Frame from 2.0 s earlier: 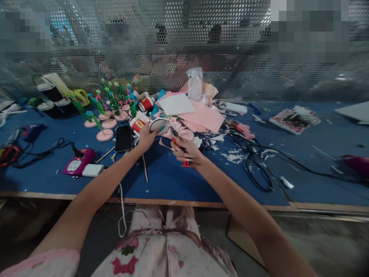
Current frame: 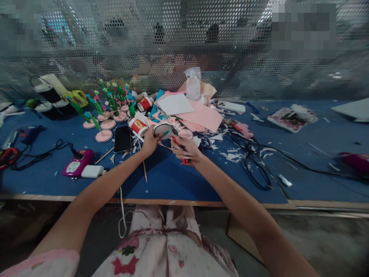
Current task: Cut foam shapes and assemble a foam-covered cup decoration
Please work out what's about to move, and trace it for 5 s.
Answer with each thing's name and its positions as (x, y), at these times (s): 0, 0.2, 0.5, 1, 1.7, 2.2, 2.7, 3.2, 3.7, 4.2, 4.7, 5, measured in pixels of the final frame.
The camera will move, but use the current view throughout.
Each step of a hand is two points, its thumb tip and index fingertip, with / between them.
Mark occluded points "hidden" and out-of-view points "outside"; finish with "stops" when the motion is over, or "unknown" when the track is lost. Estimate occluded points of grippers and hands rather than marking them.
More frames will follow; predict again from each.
white foam disc with dark rim: (163, 131) (162, 130) (161, 130) (162, 131) (162, 129) (160, 128) (164, 133) (163, 129) (160, 127) (170, 133) (171, 131) (171, 130)
red-handled scissors: (177, 139) (175, 140) (175, 140) (176, 140) (177, 139) (176, 139) (176, 139) (182, 135) (184, 131) (185, 130) (186, 133) (187, 133)
right hand: (172, 134)/(178, 145) (171, 135)/(178, 146) (171, 137)/(178, 146) (171, 137)/(178, 147) (172, 134)/(178, 143) (172, 136)/(178, 145) (171, 136)/(178, 146) (179, 131)/(184, 139) (179, 130)/(183, 134) (177, 133)/(182, 139) (177, 131)/(181, 137) (177, 130)/(180, 136)

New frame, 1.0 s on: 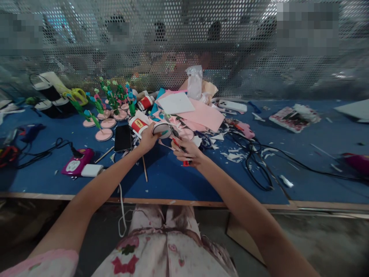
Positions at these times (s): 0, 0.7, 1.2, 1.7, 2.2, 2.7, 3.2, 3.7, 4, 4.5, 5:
white foam disc with dark rim: (163, 130) (162, 128) (161, 127) (164, 132) (164, 128) (161, 126) (170, 132) (172, 130) (172, 129) (174, 128) (171, 129)
red-handled scissors: (177, 139) (177, 138) (177, 138) (177, 139) (183, 134) (185, 130) (186, 129) (187, 133) (188, 132) stops
left hand: (161, 133)/(158, 130) (163, 132)/(161, 128) (161, 131)/(158, 126) (164, 137)/(163, 132) (165, 134)/(159, 125) (162, 128)/(156, 125) (170, 135)/(166, 125) (168, 132)/(161, 139) (167, 131)/(160, 139) (165, 129)/(158, 138) (168, 131)/(168, 125)
right hand: (172, 136)/(179, 146) (173, 134)/(179, 143) (173, 135)/(179, 144) (172, 135)/(179, 146) (180, 131)/(185, 138) (180, 130)/(184, 133) (178, 133)/(183, 138) (178, 130)/(182, 136) (178, 130)/(181, 135) (180, 129)/(183, 136) (178, 131)/(184, 136)

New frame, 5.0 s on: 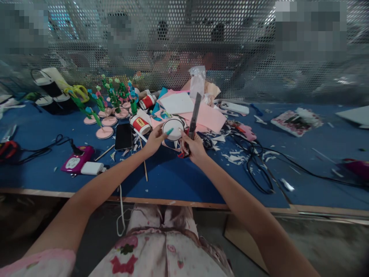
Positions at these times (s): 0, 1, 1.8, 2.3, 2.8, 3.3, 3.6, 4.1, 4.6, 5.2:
white foam disc with dark rim: (173, 129) (162, 126) (162, 127) (163, 128) (165, 128) (160, 126) (162, 127) (163, 130) (165, 131) (162, 128)
red-handled scissors: (192, 131) (180, 137) stops
left hand: (170, 131)/(169, 125) (165, 130)/(159, 124) (165, 132)/(160, 126) (166, 133)/(160, 127) (169, 133)/(162, 127) (163, 130)/(157, 126) (165, 131)/(159, 127) (164, 134)/(160, 130) (163, 135)/(159, 133) unknown
right hand: (180, 131)/(185, 137) (176, 138)/(176, 122) (176, 138)/(174, 124) (176, 139)/(174, 124) (176, 137)/(175, 122) (174, 139)/(172, 125) (174, 139)/(173, 124) (174, 140)/(173, 124) (175, 140)/(174, 125) (173, 136)/(172, 124)

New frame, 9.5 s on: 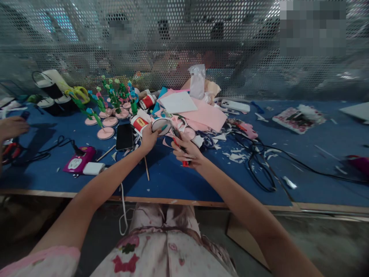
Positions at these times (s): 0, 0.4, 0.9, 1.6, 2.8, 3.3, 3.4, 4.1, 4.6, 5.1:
left hand: (160, 129)/(159, 124) (162, 130)/(160, 125) (166, 133)/(161, 127) (162, 132)/(161, 128) (162, 131)/(160, 126) (163, 133)/(161, 131) (164, 134)/(161, 133) (162, 131)/(162, 128) (162, 131)/(160, 125) (159, 129)/(157, 128)
right hand: (173, 138)/(171, 134) (172, 137)/(171, 135) (177, 133)/(181, 137) (174, 140)/(174, 124) (174, 139)/(175, 124) (174, 141)/(173, 125) (174, 141)/(172, 125) (174, 142)/(173, 125) (174, 140)/(173, 123) (173, 139)/(171, 125)

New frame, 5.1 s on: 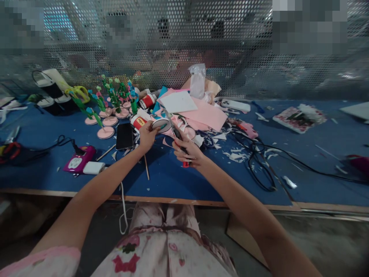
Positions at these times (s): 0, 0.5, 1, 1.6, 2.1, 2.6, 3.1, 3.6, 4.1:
white foam disc with dark rim: (161, 125) (162, 127) (164, 128) (165, 130) (163, 128) (165, 130) (164, 128) (165, 133) (162, 127)
left hand: (159, 128)/(157, 127) (160, 130)/(158, 129) (162, 131)/(159, 132) (163, 133)/(161, 133) (160, 130)/(159, 130) (162, 133)/(161, 133) (161, 131)/(158, 132) (166, 134)/(161, 137) (161, 130)/(157, 130)

